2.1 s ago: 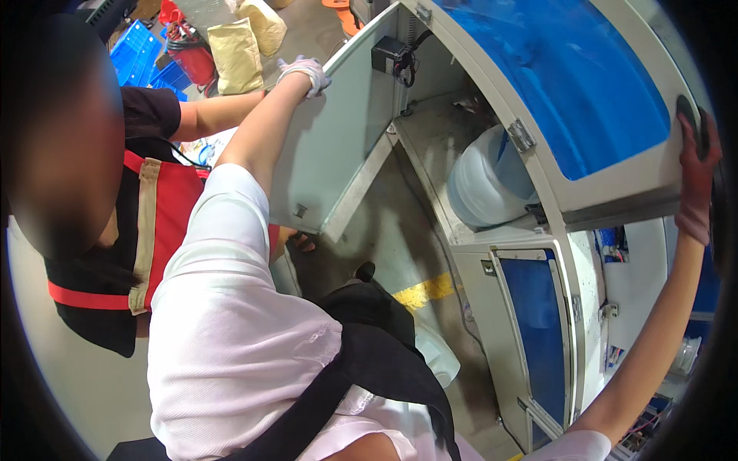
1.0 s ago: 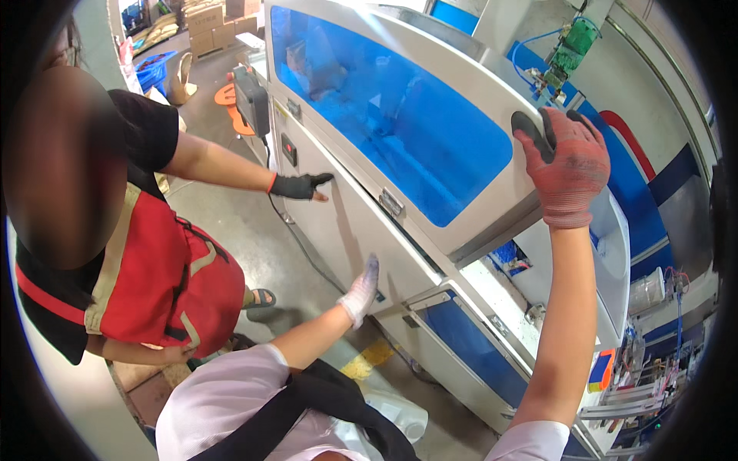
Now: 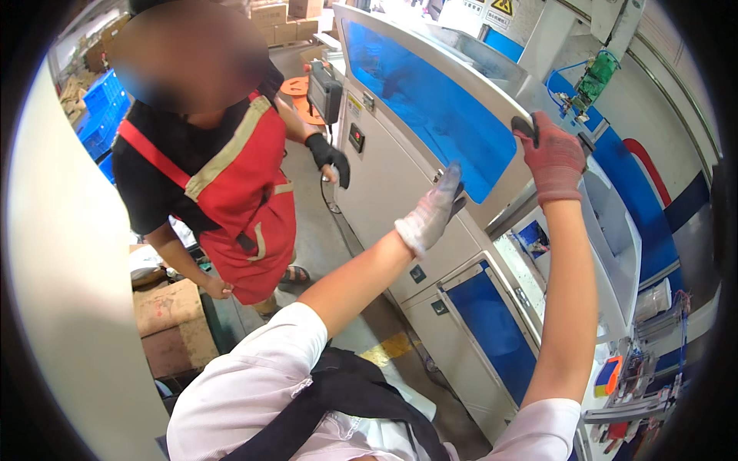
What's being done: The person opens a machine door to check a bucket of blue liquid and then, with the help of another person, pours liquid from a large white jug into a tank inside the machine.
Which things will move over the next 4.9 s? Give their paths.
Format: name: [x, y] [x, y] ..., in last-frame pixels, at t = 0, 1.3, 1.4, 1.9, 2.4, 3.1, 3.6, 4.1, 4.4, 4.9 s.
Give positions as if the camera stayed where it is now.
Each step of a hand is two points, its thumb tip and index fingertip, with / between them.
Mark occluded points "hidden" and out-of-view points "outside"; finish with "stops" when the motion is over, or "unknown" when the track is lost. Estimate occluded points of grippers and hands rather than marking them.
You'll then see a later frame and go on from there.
large white plastic jug: [413, 403] [413, 403] [413, 403] [413, 403] [396, 398] [371, 390] [344, 403] [342, 377] [333, 308] [438, 113]
machine door with blue window: [429, 106] [391, 184] [393, 188] hidden hidden [418, 209] stops
left hand: [453, 169]/[456, 165] [373, 290]/[375, 278] [378, 286]/[380, 274] [345, 321]/[348, 323] [315, 441]/[315, 430] [320, 435]/[315, 426] [311, 423]/[325, 420] [275, 409]/[283, 396] [261, 380]/[272, 359] [302, 292]/[306, 265]
right hand: [519, 132]/[536, 125] [390, 410]/[406, 410] [386, 415]/[401, 415] [387, 425]/[388, 422] [408, 406]/[402, 405] [387, 391]/[384, 397] [380, 398]/[379, 405] [414, 371]/[398, 364] [432, 282]/[441, 212] [557, 28]/[537, 32]

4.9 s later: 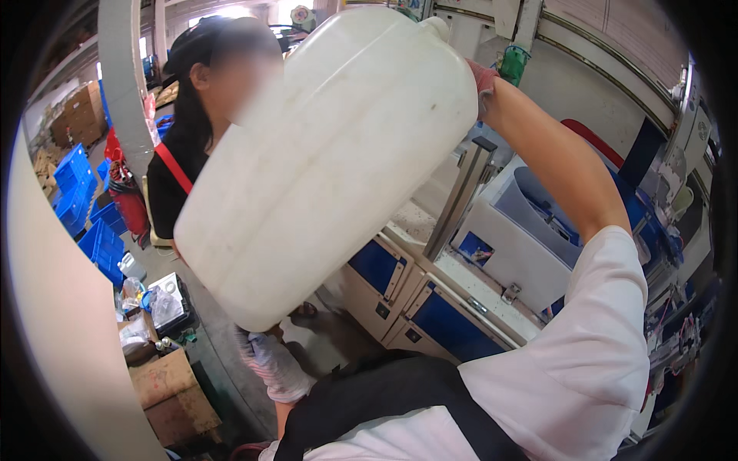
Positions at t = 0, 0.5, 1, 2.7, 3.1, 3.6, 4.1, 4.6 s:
large white plastic jug: [329, 167] [323, 101] [337, 77] [333, 92] [354, 92] [340, 111] [315, 171] [329, 325]
left hand: [253, 334]/[256, 313] [223, 122]/[192, 96] [265, 22]/outside unknown
right hand: [415, 54]/[404, 63] [472, 55]/[462, 46] [456, 46]/[457, 40] [452, 39]/[456, 43] [452, 35]/[456, 42] [437, 22]/[442, 34] outside/[359, 12] [343, 320]/[287, 271]

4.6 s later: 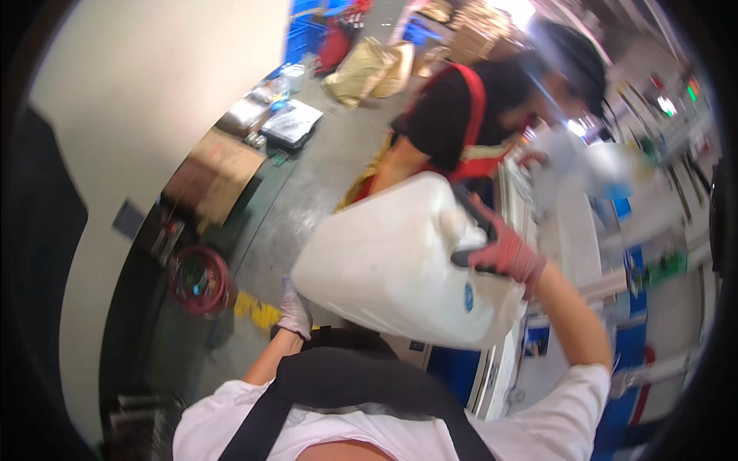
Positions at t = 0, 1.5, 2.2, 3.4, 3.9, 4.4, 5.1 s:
large white plastic jug: [404, 265] [261, 233] [241, 230] stops
left hand: [286, 281]/[303, 275] [323, 422]/[325, 426] [227, 357]/[223, 359] [267, 284]/[262, 290] [254, 262]/[252, 266] [240, 200]/[239, 208] [268, 141]/[266, 148]
right hand: [457, 267]/[458, 195] [258, 247]/[238, 250] [343, 286]/[352, 281] [385, 219]/[384, 203] [348, 208]/[347, 199] [325, 161]/[326, 154] [347, 147]/[351, 151]

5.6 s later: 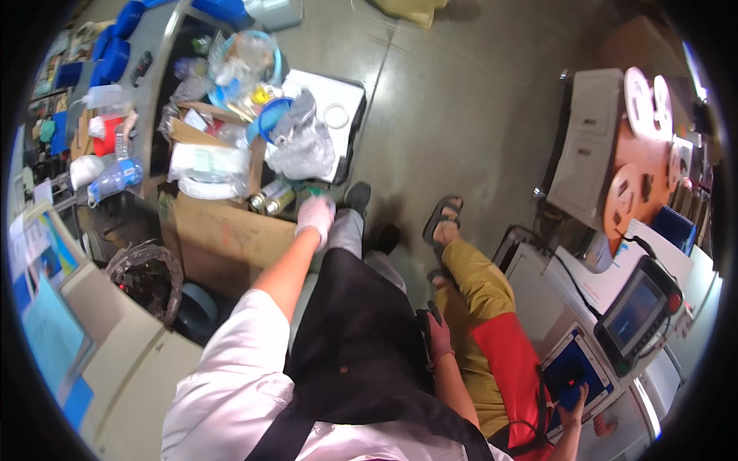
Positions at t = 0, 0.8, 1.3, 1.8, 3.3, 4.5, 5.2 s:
white screw cap: [336, 116] [357, 133] [468, 310] [484, 337] [425, 414] [369, 390] [310, 329]
small white inner plug: hidden hidden hidden hidden [330, 388] [307, 337] [307, 340]
left hand: [331, 203]/[329, 206] [361, 150]/[354, 147] [446, 330]/[441, 314] [468, 349]/[470, 340] [334, 378]/[332, 373] [324, 334]/[319, 329] [330, 355]/[305, 347]
right hand: [427, 313]/[428, 303] [402, 295]/[401, 285] [458, 316]/[449, 289] [497, 335]/[479, 316] [434, 413]/[422, 397] [376, 389]/[379, 375] [321, 337]/[306, 337]

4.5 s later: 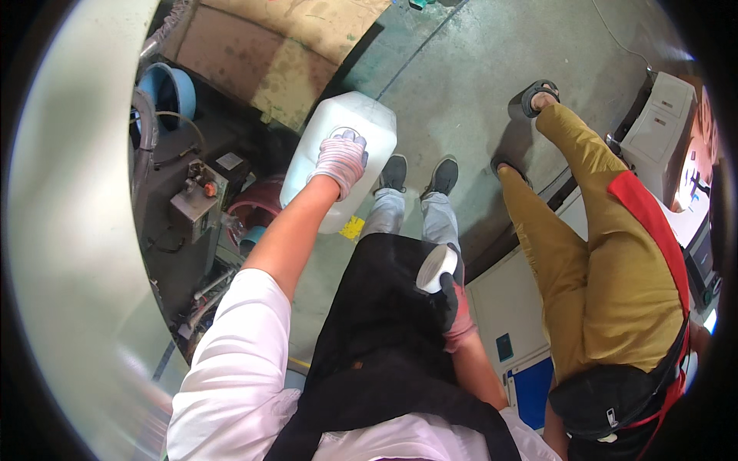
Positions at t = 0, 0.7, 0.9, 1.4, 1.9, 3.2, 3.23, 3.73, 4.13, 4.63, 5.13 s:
white screw cap: [436, 269] [335, 141] [333, 143] [372, 124] [337, 144] [340, 146] [341, 146] [342, 141] [341, 150] [347, 201] [347, 201]
left hand: [364, 155]/[356, 147] [342, 212]/[304, 188] [344, 203]/[302, 181] [348, 201]/[304, 176] unknown
right hand: [444, 274]/[444, 251] [361, 153]/[331, 150] [355, 152]/[336, 159] [375, 138]/[395, 89] [366, 162]/[329, 146] [355, 158]/[340, 134] [349, 155]/[347, 130] [368, 156]/[329, 148] [356, 168]/[342, 130] [486, 304]/[522, 274] [602, 290]/[569, 310]

